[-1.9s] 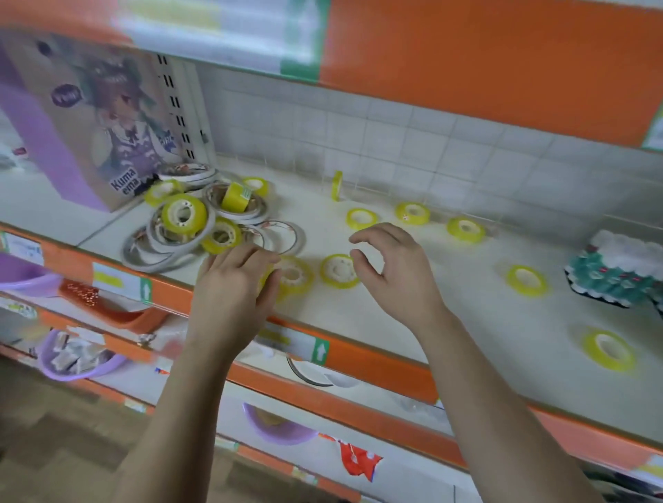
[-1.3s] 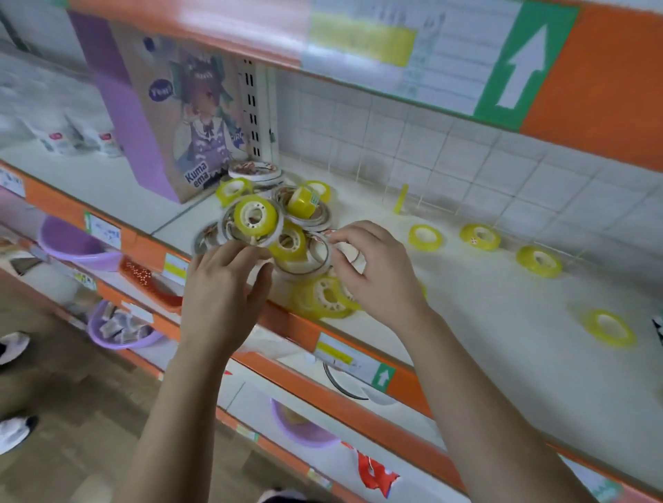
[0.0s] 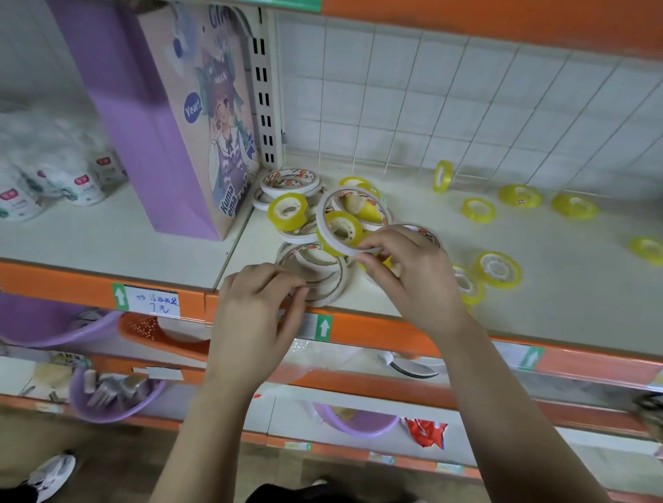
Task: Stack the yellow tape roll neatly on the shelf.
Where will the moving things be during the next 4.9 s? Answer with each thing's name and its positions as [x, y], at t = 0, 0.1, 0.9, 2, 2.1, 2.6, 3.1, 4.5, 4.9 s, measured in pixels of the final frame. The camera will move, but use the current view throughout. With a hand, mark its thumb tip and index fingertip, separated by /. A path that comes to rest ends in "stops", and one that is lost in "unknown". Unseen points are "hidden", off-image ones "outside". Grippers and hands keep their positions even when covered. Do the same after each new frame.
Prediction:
white double-sided tape roll: [353, 221] [367, 215] [400, 230] outside outside outside outside outside outside
white double-sided tape roll: [313, 272] [313, 272] [299, 267] [548, 238] [616, 250] outside outside outside outside
left hand: [297, 287]/[298, 289] [308, 290]/[306, 293] [309, 287]/[304, 290] [561, 268]/[544, 267] [629, 280]/[611, 282] outside outside outside outside
right hand: [363, 249]/[364, 246] [376, 246]/[377, 243] [403, 253]/[405, 250] [655, 301]/[656, 299] outside outside outside outside outside

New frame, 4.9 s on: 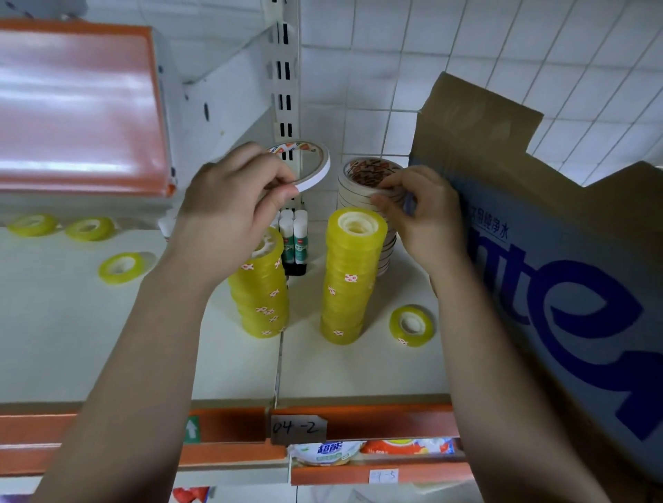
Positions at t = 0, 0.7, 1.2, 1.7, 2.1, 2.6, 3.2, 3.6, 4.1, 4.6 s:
white double-sided tape roll: [295, 166] [356, 143] [379, 167] [380, 170] [381, 170] [382, 171] [382, 170] [374, 170] [374, 170] hidden
left hand: [291, 183]/[285, 184] [352, 155]/[347, 156] [375, 179]/[368, 175] [378, 189]/[371, 177] [371, 192]/[373, 176] [373, 191]/[372, 177] [376, 184]/[372, 177] [297, 192]/[304, 168] outside/[0, 295] outside
right hand: [374, 194]/[379, 188] [400, 235]/[406, 208] [394, 284]/[386, 275] [396, 287]/[388, 277] [398, 287]/[390, 279] [398, 287]/[390, 278] [397, 285]/[390, 274] [436, 232]/[429, 212] [117, 260]/[109, 244] outside

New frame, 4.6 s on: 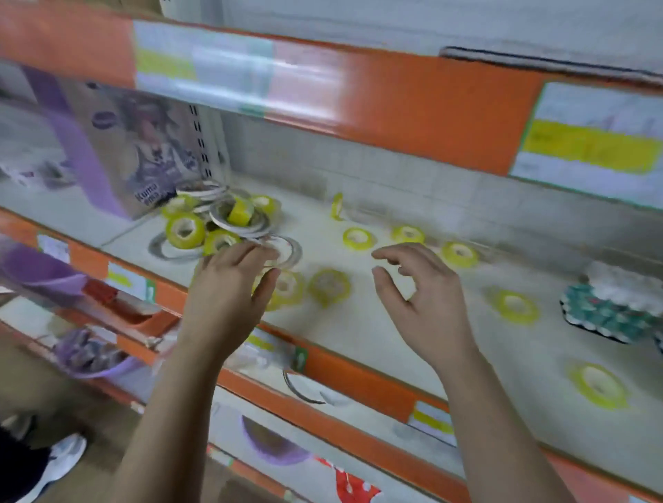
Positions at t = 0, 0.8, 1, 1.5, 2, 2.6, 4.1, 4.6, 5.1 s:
white double-sided tape roll: [239, 215] [239, 215] [235, 215] [242, 215] [273, 206] [301, 230] [320, 235] [552, 363] outside
white double-sided tape roll: [241, 225] [241, 225] [241, 225] [241, 225] [241, 225] [246, 224] [257, 199] [453, 302] outside
left hand: [273, 269]/[272, 258] [156, 229]/[167, 225] [150, 225]/[162, 222] [154, 213]/[166, 208] [182, 191]/[193, 195] [233, 221]/[234, 221] [239, 208]/[239, 207] [440, 329]/[430, 321] outside
right hand: [378, 267]/[375, 256] [228, 226]/[234, 224] [218, 220]/[232, 223] [233, 220]/[235, 222] [260, 218]/[261, 220] [289, 245]/[289, 247] [307, 250]/[312, 253] [552, 388]/[556, 392] outside

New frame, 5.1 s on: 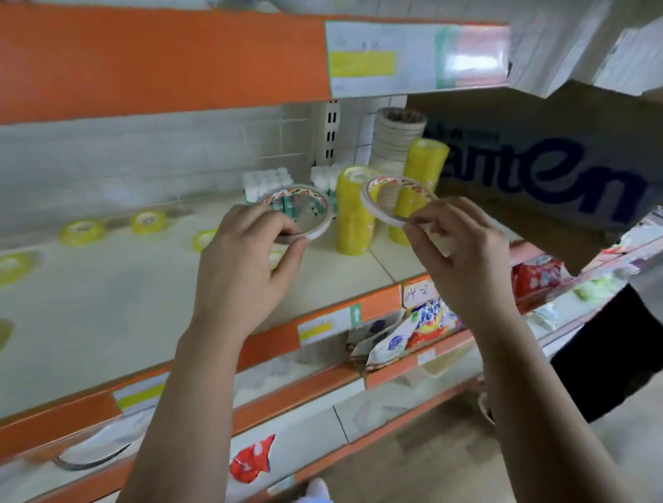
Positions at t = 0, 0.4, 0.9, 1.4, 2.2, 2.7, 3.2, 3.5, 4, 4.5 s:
white double-sided tape roll: [400, 201] [456, 119] [426, 103] [407, 109] [407, 110] [409, 110] [416, 114] hidden hidden hidden
white double-sided tape roll: [296, 213] [348, 144] [386, 121] [380, 122] [383, 123] [392, 114] [415, 101] stops
left hand: [299, 238]/[290, 238] [345, 166]/[337, 165] [383, 132]/[362, 130] [374, 138]/[370, 138] [382, 137]/[372, 137] [387, 127]/[380, 126] [416, 106]/[407, 104] [415, 114]/[408, 110] [415, 116]/[406, 110] [421, 117]/[411, 111]
right hand: [414, 222]/[415, 224] [470, 132]/[468, 135] [436, 115]/[434, 116] [417, 118]/[414, 119] [411, 122]/[411, 120] [416, 123]/[414, 111] [426, 194]/[422, 184] [427, 197]/[422, 189] stops

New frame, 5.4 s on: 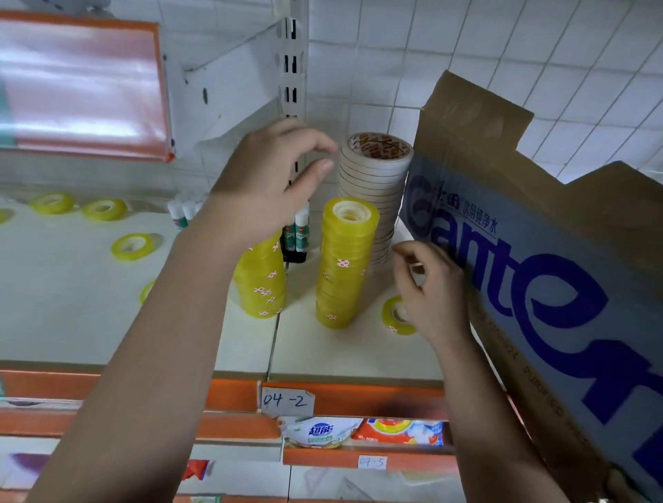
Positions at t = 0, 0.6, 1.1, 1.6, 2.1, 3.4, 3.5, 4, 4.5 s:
left hand: [328, 159]/[334, 149] [67, 282]/[78, 263] outside outside outside outside outside outside outside
right hand: [400, 257]/[396, 252] [275, 226]/[272, 213] outside outside outside outside outside outside outside

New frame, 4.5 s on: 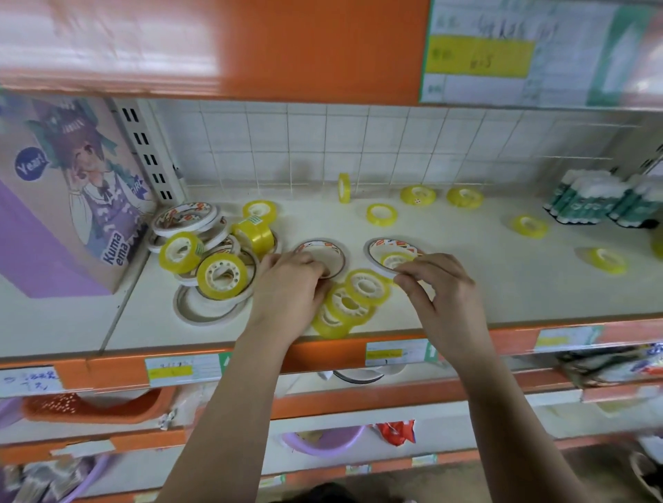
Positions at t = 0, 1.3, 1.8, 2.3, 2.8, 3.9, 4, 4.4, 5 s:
white double-sided tape roll: [396, 257] outside outside outside outside outside outside outside outside
white double-sided tape roll: [318, 259] [652, 208] outside outside outside outside outside outside outside
left hand: [326, 285]/[321, 279] outside/[654, 223] outside outside outside outside outside outside outside
right hand: [402, 271]/[400, 269] outside outside outside outside outside outside outside outside

